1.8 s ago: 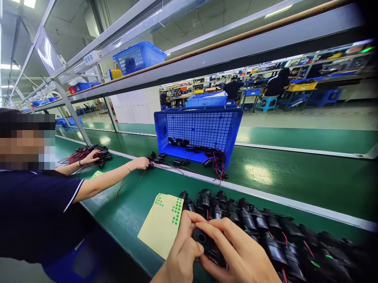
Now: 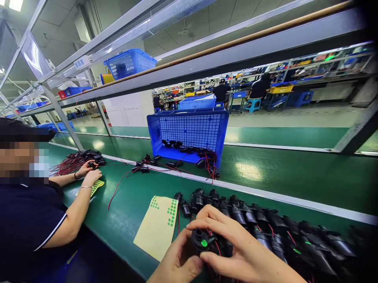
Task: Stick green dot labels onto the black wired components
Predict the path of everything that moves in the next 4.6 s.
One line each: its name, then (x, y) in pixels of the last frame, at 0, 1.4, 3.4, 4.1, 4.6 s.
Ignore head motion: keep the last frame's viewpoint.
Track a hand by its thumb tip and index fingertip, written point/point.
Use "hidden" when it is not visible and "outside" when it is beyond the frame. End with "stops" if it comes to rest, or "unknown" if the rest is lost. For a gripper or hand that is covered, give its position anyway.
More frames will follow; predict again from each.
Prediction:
yellow sheet of green dot labels: (157, 227) (157, 235) (164, 231) stops
black wired component: (203, 241) (194, 217) hidden hidden hidden
black wired component: hidden hidden (184, 146) (190, 216) (197, 233)
left hand: (199, 257)/(206, 231) (168, 205)/(169, 203) (188, 148)/(185, 144) (200, 224)/(197, 211) (208, 245)/(200, 228)
right hand: (205, 251)/(187, 234) (196, 206)/(197, 210) (233, 198)/(234, 203) (221, 207)/(226, 219) (210, 235)/(211, 246)

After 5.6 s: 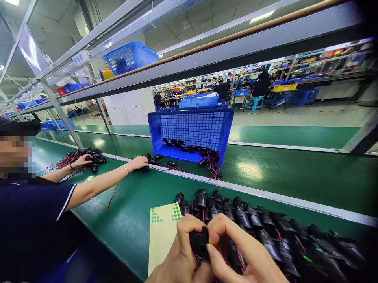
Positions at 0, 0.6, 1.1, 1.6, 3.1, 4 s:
black wired component: (200, 241) (197, 236) (199, 234) (199, 234) (198, 233) (201, 227)
green dot label: hidden (199, 240) hidden hidden (198, 237) (201, 229)
left hand: (210, 252)/(201, 234) (196, 250)/(199, 228) (199, 241)/(206, 231) (198, 245)/(205, 231) (194, 238)/(206, 226) (189, 229)/(203, 216)
right hand: (211, 241)/(212, 250) (202, 241)/(185, 218) (203, 236)/(193, 217) (204, 235)/(196, 222) (201, 233)/(193, 217) (202, 231)/(192, 218)

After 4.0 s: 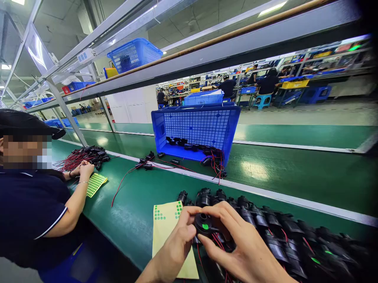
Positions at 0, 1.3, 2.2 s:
yellow sheet of green dot labels: (168, 233) (168, 233) (172, 252)
black wired component: (205, 225) (210, 211) hidden
left hand: (193, 226)/(207, 214) (176, 261)/(180, 249) (179, 224)/(170, 220)
right hand: (206, 229)/(197, 216) (204, 211)/(210, 213) (189, 220)/(187, 224)

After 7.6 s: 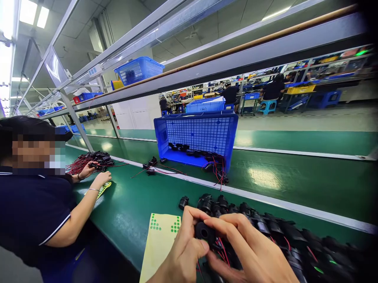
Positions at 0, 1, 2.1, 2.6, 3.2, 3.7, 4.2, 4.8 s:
yellow sheet of green dot labels: (161, 244) (161, 244) (161, 244) (161, 244) (163, 249) (167, 245) (174, 250) (170, 246)
black wired component: (206, 235) (205, 234) (210, 232) (237, 209) (223, 213) hidden hidden hidden
left hand: (203, 249)/(207, 225) (205, 245)/(207, 227) (208, 244)/(211, 225) outside (162, 241)/(166, 225) (168, 221)/(163, 220) (180, 235)/(172, 228) (173, 221)/(165, 220)
right hand: (212, 238)/(199, 217) (214, 237)/(201, 217) (220, 236)/(203, 223) (233, 204)/(230, 200) (215, 211)/(223, 219) (207, 209)/(204, 212) (190, 229)/(186, 234) (199, 231)/(195, 242)

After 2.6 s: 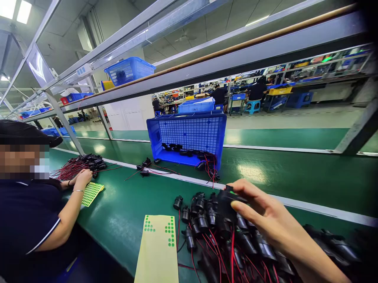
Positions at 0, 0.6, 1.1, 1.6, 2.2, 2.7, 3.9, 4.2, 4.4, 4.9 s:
yellow sheet of green dot labels: (158, 249) (158, 251) (163, 247) (168, 252) (165, 247) (157, 238) stops
black wired component: (227, 206) (215, 210) hidden hidden hidden hidden hidden hidden hidden hidden
black wired component: hidden hidden hidden hidden hidden hidden (168, 173) outside outside (173, 272)
green dot label: hidden hidden hidden hidden hidden (255, 187) hidden hidden hidden (199, 234)
left hand: outside (157, 243)/(161, 227) (162, 223)/(158, 222) (174, 236)/(167, 230) (168, 222)/(159, 222) (194, 176)/(192, 173) (188, 166)/(179, 171) outside/(168, 268) outside/(191, 279) outside/(187, 263)
right hand: (224, 202)/(220, 198) (208, 209)/(215, 216) (200, 208)/(197, 211) (183, 229)/(180, 234) (192, 231)/(189, 242) (251, 185)/(255, 194) (292, 198)/(283, 206) (254, 211)/(247, 210) (237, 233)/(237, 242) (201, 238)/(198, 239)

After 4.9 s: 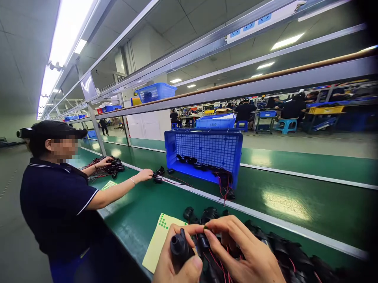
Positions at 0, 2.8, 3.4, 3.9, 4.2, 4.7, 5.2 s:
black wired component: (181, 248) (195, 258) (199, 236) (197, 240) (197, 243) (198, 240) (197, 236)
green dot label: (205, 228) hidden (198, 238) (196, 245) hidden hidden hidden
left hand: (200, 258)/(193, 248) (210, 272)/(200, 257) (198, 244)/(208, 232) (195, 246)/(205, 241) (196, 245)/(203, 243) (187, 228)/(202, 233) (196, 236)/(201, 231)

